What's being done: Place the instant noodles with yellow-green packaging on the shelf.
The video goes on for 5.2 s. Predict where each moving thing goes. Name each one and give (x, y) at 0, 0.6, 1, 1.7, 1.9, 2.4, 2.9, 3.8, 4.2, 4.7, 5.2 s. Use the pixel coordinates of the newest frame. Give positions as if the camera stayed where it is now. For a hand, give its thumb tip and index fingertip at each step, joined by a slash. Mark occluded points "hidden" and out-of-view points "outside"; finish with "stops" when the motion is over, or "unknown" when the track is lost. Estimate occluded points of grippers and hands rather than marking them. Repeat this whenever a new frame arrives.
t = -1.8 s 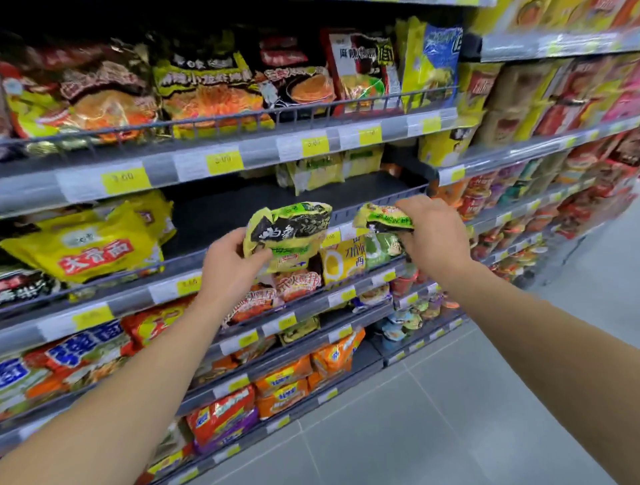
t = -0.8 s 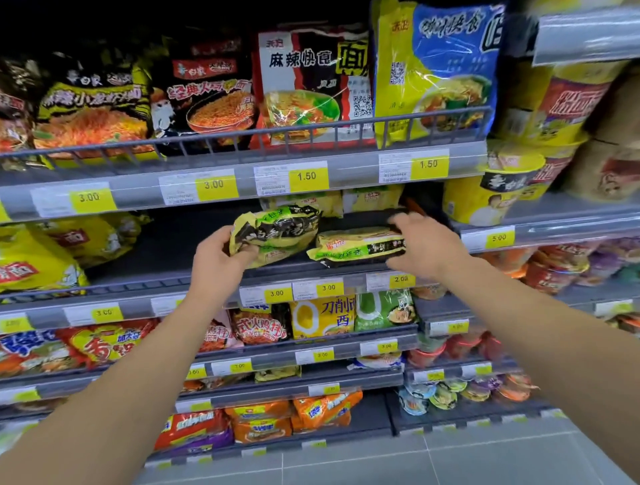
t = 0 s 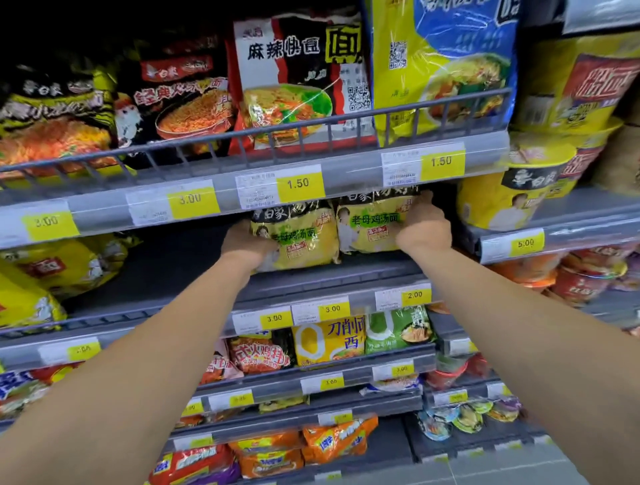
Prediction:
yellow-green instant noodle packet: (295, 234) (303, 224) (301, 220) stops
yellow-green instant noodle packet: (376, 220) (379, 208) stops
left hand: (279, 247)/(258, 231) (319, 259)/(321, 235) (332, 250)/(322, 233) (314, 257)/(307, 230) (291, 286)/(285, 258) (177, 473)/(174, 424) outside outside outside outside outside
right hand: (391, 228)/(424, 199) (368, 246)/(366, 224) (374, 237)/(379, 226) (363, 249)/(366, 229) (341, 285)/(337, 258) (229, 461)/(237, 407) outside outside outside outside outside

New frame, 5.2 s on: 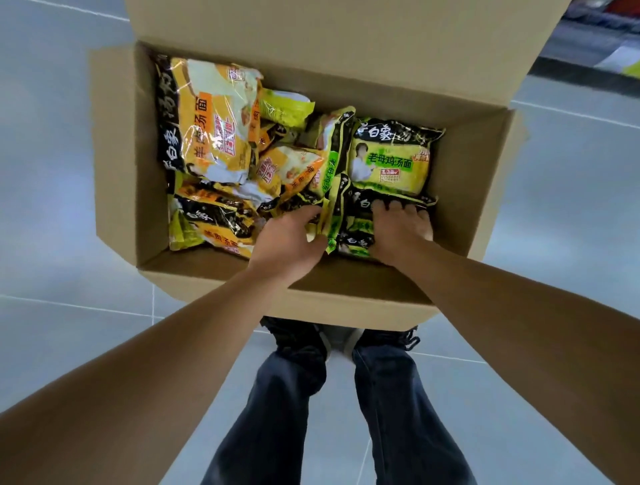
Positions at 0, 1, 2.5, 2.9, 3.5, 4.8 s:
yellow-green instant noodle packet: (333, 211) (297, 199) hidden hidden hidden hidden
yellow-green instant noodle packet: (372, 226) (376, 210) hidden hidden hidden hidden
left hand: (321, 231)/(320, 199) (296, 213)/(290, 208) unknown
right hand: (379, 248)/(379, 209) (375, 227)/(386, 172) unknown

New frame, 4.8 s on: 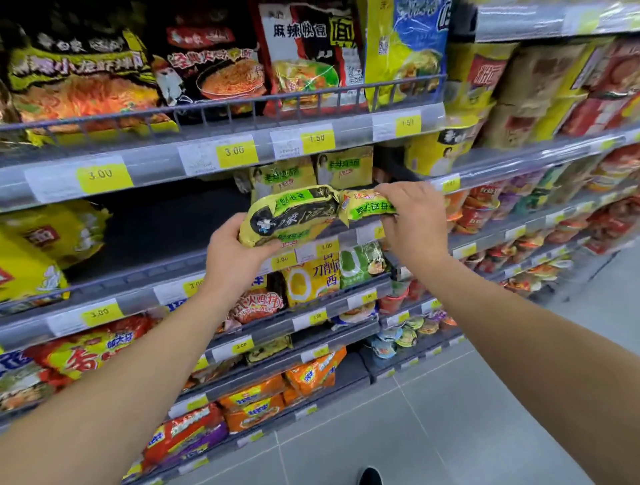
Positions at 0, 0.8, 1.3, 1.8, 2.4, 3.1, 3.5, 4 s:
yellow-green instant noodle packet: (290, 217) (316, 203) (305, 195) (281, 194) (290, 187) (284, 186) stops
yellow-green instant noodle packet: (366, 205) (361, 201) (359, 188) (342, 182) (347, 175) stops
left hand: (281, 243)/(272, 224) (311, 221)/(297, 197) (307, 213)/(290, 201) (275, 206)/(246, 199) (288, 201)/(285, 185) (305, 209)/(294, 186) (299, 212)/(289, 189) (267, 257)/(264, 233)
right hand: (394, 217)/(382, 191) (378, 211)/(376, 180) (376, 193)/(385, 169) (362, 173)/(364, 153) (346, 189)/(335, 164) (337, 197)/(333, 178) (339, 201)/(340, 187) (313, 262)/(319, 237)

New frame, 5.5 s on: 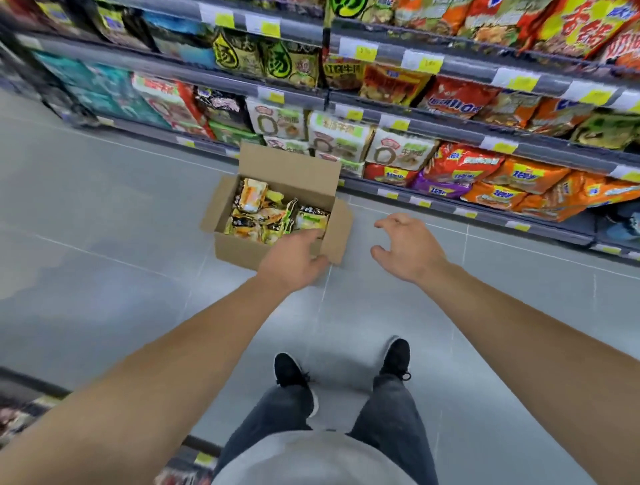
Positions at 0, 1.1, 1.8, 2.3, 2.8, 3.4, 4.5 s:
yellow-green instant noodle packet: hidden (269, 190) (283, 230) (285, 217) (277, 200) (263, 209) (260, 159)
yellow-green instant noodle packet: hidden (287, 209) (287, 209) (287, 209) (287, 209) (288, 208) (314, 174)
left hand: (324, 256)/(323, 232) (261, 193)/(264, 184) (265, 216)/(269, 211) (270, 217)/(272, 213) (271, 211)/(272, 202) (262, 218)/(261, 216) (263, 157)/(250, 167)
right hand: (374, 246)/(377, 222) (285, 204)/(292, 199) (282, 232)/(284, 236) (297, 224)/(294, 225) (291, 203)/(287, 206) (288, 214)/(298, 219) (329, 182)/(320, 171)

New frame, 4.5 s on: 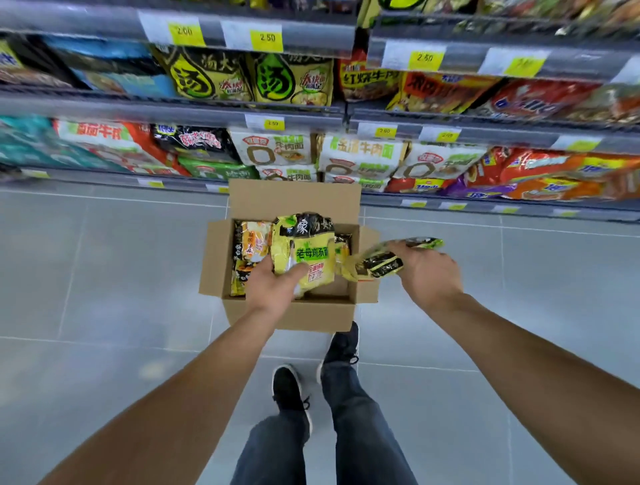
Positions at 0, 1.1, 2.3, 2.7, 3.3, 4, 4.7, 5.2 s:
yellow-green instant noodle packet: (304, 251) (587, 400) outside hidden hidden outside outside outside
yellow-green instant noodle packet: (388, 259) outside hidden hidden hidden outside outside outside
left hand: (314, 256)/(283, 255) outside/(475, 322) outside unknown
right hand: (410, 263)/(387, 244) outside unknown

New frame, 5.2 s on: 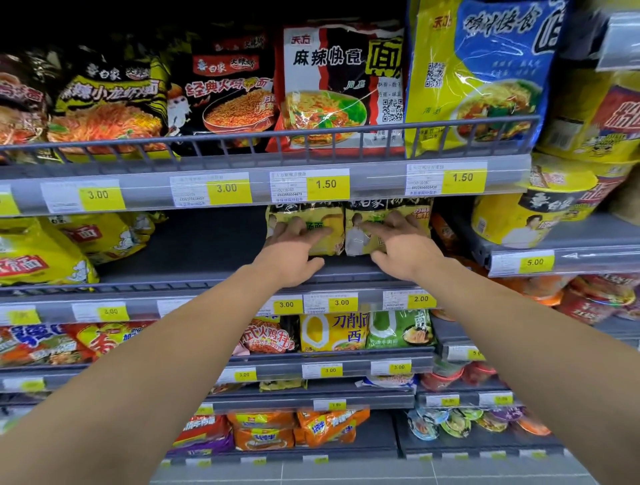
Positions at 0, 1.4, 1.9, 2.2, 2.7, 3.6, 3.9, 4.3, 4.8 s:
yellow-green instant noodle packet: (387, 226) (390, 226) (390, 225) (391, 227) (385, 227) (352, 245) (352, 245) hidden hidden
left hand: (321, 258)/(328, 226) (367, 251)/(365, 221) (358, 248)/(355, 233) (362, 247)/(357, 230) (343, 258)/(339, 232) (72, 476)/(98, 425) outside outside outside
right hand: (375, 249)/(359, 220) (404, 247)/(410, 228) (408, 245)/(409, 221) (411, 246)/(413, 220) (394, 257)/(402, 233) (102, 478)/(139, 415) outside outside outside

